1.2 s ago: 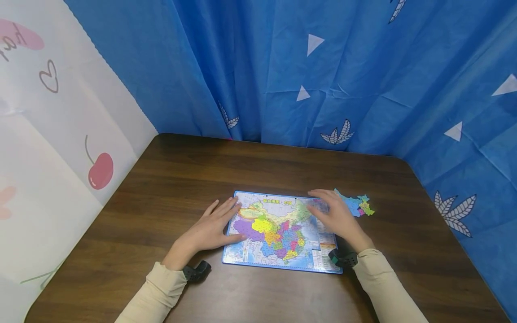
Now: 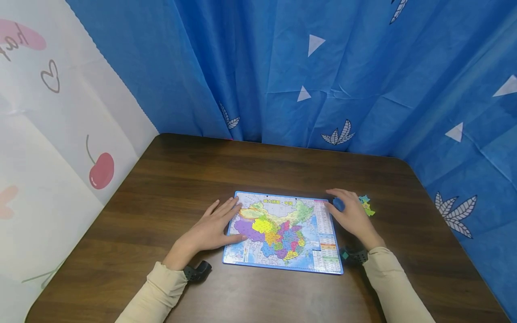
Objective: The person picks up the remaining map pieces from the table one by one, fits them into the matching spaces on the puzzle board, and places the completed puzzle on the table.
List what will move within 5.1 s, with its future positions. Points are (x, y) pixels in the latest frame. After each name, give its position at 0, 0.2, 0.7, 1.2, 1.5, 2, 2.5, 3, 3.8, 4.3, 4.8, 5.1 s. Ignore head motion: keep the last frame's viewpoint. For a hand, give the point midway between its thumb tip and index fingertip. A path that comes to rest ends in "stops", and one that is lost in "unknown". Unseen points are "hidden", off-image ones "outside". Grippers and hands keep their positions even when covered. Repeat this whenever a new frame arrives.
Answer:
large blue map piece: (338, 204) (338, 204) (338, 204) (341, 205) (342, 205) (343, 204) (343, 200) (341, 201) (333, 202) (327, 205) stops
right hand: (327, 200) (329, 200) (334, 200) (337, 201) (339, 201) (339, 201) (339, 197) (337, 199) (326, 200) (322, 203) (329, 208) (328, 208)

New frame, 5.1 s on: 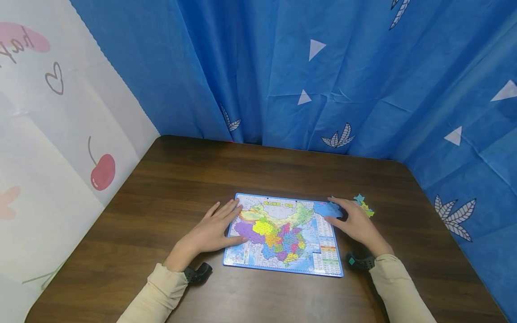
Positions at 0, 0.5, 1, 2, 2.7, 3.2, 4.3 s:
large blue map piece: (328, 210) (325, 208) (317, 207) (298, 203) (287, 205) (279, 205) (264, 211)
right hand: (328, 210) (326, 209) (317, 208) (297, 205) (286, 206) (277, 207) (262, 212)

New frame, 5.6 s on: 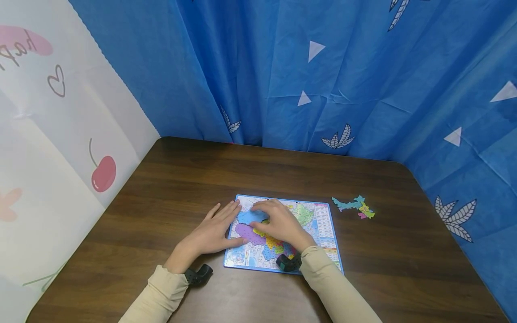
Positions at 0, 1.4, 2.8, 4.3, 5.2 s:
right hand: (249, 219) (252, 220) (254, 219) (273, 216) (293, 210)

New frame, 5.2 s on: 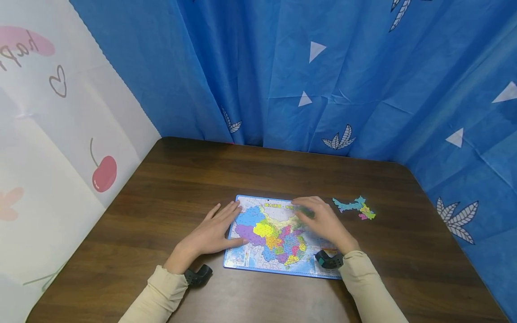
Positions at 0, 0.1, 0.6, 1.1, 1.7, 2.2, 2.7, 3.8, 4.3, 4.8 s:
right hand: (294, 210) (295, 209) (306, 205) (317, 202) (332, 203) (341, 205) (344, 207) stops

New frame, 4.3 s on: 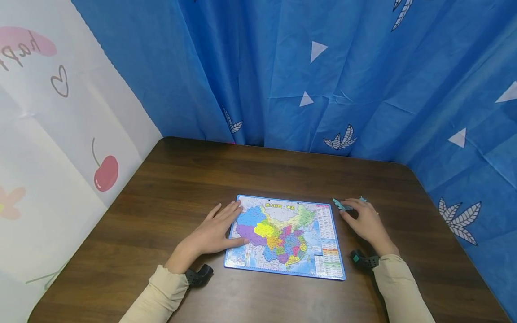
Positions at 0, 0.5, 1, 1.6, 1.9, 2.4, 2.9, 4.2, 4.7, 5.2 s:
long teal map piece: (349, 208) (348, 208) (350, 207) (351, 206) (351, 206) (350, 203) (344, 199) (323, 198) (314, 200) (305, 202)
right hand: (344, 209) (346, 208) (351, 207) (350, 209) (350, 209) (349, 205) (343, 201) (323, 201) (314, 202) (305, 204)

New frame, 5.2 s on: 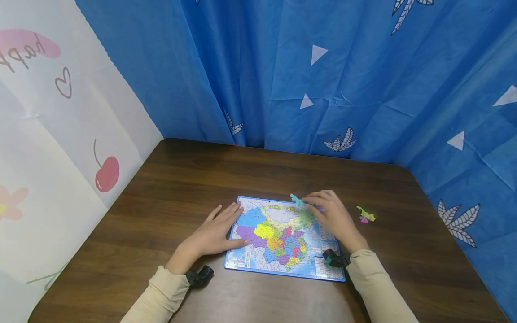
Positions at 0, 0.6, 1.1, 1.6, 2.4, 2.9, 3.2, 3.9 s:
long teal map piece: (306, 204) (298, 205) (287, 209) (284, 214) (282, 222) stops
right hand: (306, 205) (295, 207) (286, 212) (282, 217) (281, 226) stops

